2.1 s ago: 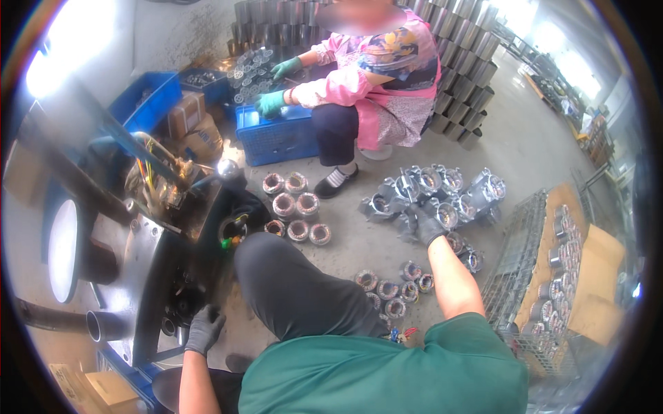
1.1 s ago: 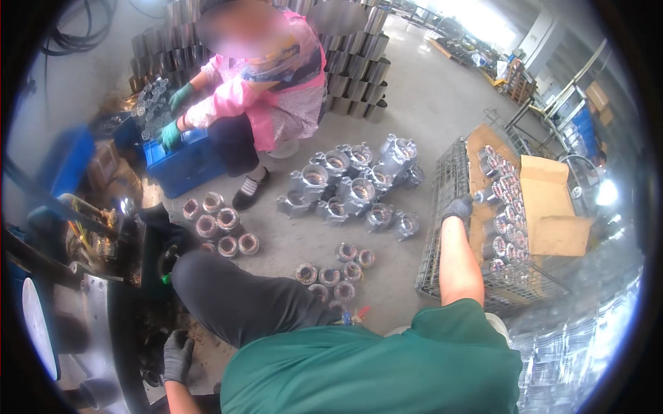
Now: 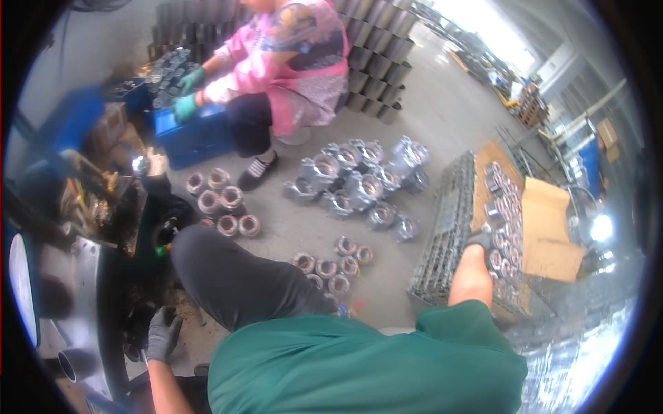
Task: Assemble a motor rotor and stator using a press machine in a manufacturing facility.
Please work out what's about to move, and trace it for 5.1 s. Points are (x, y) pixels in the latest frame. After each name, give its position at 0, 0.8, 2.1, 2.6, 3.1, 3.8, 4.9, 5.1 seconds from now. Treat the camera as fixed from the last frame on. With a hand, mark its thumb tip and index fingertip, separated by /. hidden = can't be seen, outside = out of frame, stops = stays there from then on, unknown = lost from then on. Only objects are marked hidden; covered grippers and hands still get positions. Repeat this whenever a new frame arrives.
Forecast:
copper-wound motor stator: hidden hidden (238, 250) (283, 217) (246, 210) (264, 221) (91, 272) (92, 274)
left hand: (178, 319)/(172, 310) (180, 321)/(172, 312) (190, 353)/(182, 347) (184, 339)/(177, 331) (157, 325)/(150, 315) (169, 293)/(151, 265) (98, 273)/(78, 268) (101, 286)/(78, 287)
right hand: (467, 245)/(470, 242) (316, 246)/(314, 246) (238, 249)/(237, 245) (285, 213)/(274, 219) (250, 186)/(235, 195) (264, 209)/(249, 229) (98, 273)/(83, 262) (93, 273)/(76, 263)

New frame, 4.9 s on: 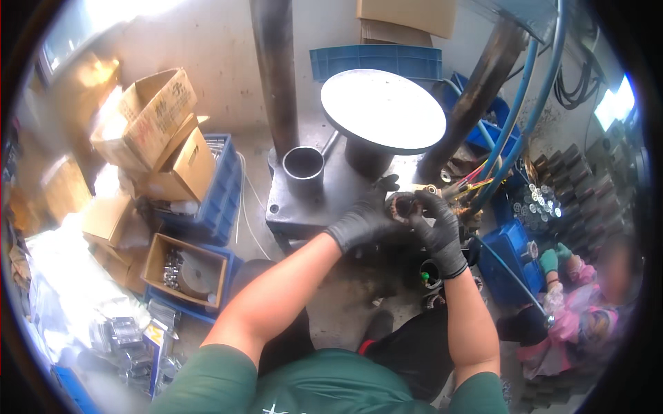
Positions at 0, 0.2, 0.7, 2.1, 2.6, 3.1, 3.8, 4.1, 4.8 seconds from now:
copper-wound motor stator: (404, 207) (406, 212) (414, 191) (398, 195) (395, 177) (405, 189) (417, 204) (413, 202) (426, 199)
aluminium motor housing: hidden hidden hidden hidden hidden (292, 212) (389, 209) (372, 209) (375, 208)
left hand: (412, 224)/(395, 179) (391, 220)/(372, 177) (308, 221)/(296, 199) (253, 281)/(250, 270) (152, 270)/(152, 261) (262, 215)/(259, 193) (347, 219)/(340, 184) (358, 225)/(338, 180) (351, 212)/(330, 179)
right hand: (408, 219)/(413, 195) (405, 212)/(412, 187) (411, 185)/(413, 168) (390, 189)/(395, 179) (372, 183)/(386, 176) (385, 187)/(403, 157) (389, 199)/(398, 186) (424, 187)/(415, 184) (418, 197)/(425, 180)

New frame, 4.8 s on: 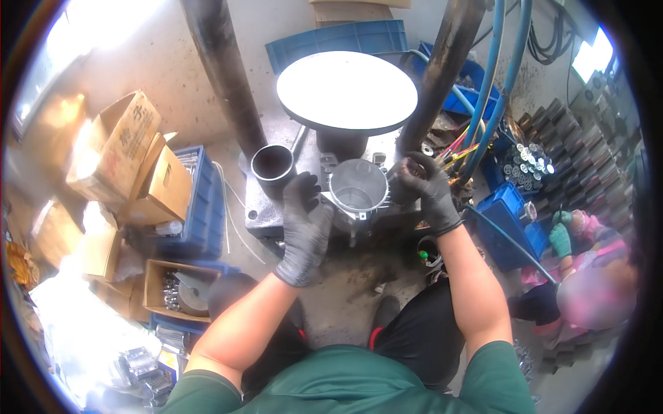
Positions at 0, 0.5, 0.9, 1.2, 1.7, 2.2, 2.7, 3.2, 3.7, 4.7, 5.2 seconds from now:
copper-wound motor stator: (411, 175) (440, 194) (438, 217) (433, 247) (447, 252) (440, 248) (443, 241) (440, 237) (407, 250) (444, 220) (413, 171)
aluminium motor housing: (357, 194) (357, 186) (359, 187) (359, 187) (359, 187) (359, 187) (359, 187) (359, 187) (359, 187) (360, 183) (378, 194)
left hand: (332, 202)/(304, 171) (341, 197)/(316, 164) (390, 260)/(383, 228) (410, 279)/(412, 259) (420, 287)/(431, 263) (432, 299)/(432, 277) (434, 270)/(422, 260) (421, 263)/(414, 248) (363, 234)/(408, 229) (375, 206)/(330, 169) (402, 218)/(361, 176)
right hand: (403, 174)/(408, 155) (468, 169)/(446, 164) (478, 185)/(446, 181) (465, 203)/(421, 210) (476, 216)/(435, 212) (485, 213)/(440, 210) (483, 236)/(464, 198) (477, 221)/(459, 197) (476, 261)/(433, 211) (469, 220)/(464, 173) (407, 170)/(411, 137)

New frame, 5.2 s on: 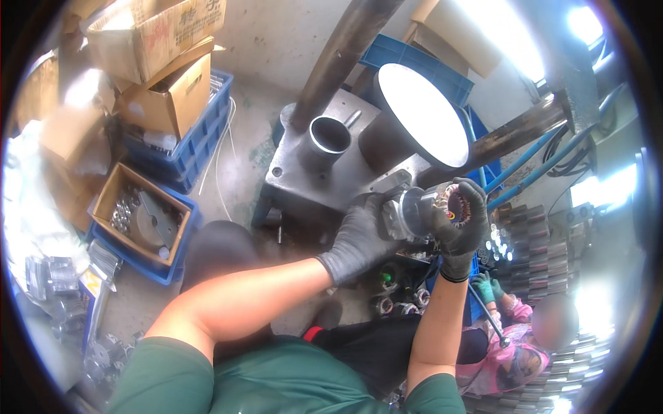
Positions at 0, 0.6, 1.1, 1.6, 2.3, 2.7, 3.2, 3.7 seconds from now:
copper-wound motor stator: (443, 209) (426, 212) (426, 211) (423, 208) (422, 219) (425, 219) (432, 219) (422, 222)
left hand: (414, 241)/(395, 190) (412, 246)/(398, 190) (415, 236)/(405, 194) (425, 236)/(407, 191) (416, 254)/(400, 199) (406, 230)/(385, 183) (423, 244)/(397, 197) (409, 243)/(390, 196)
right hand: (437, 205)/(457, 184) (426, 209)/(440, 184) (421, 214)/(441, 186) (414, 206)/(437, 181) (423, 187)/(423, 188) (421, 192)/(414, 183) (427, 172)/(422, 190) (408, 177)/(408, 198)

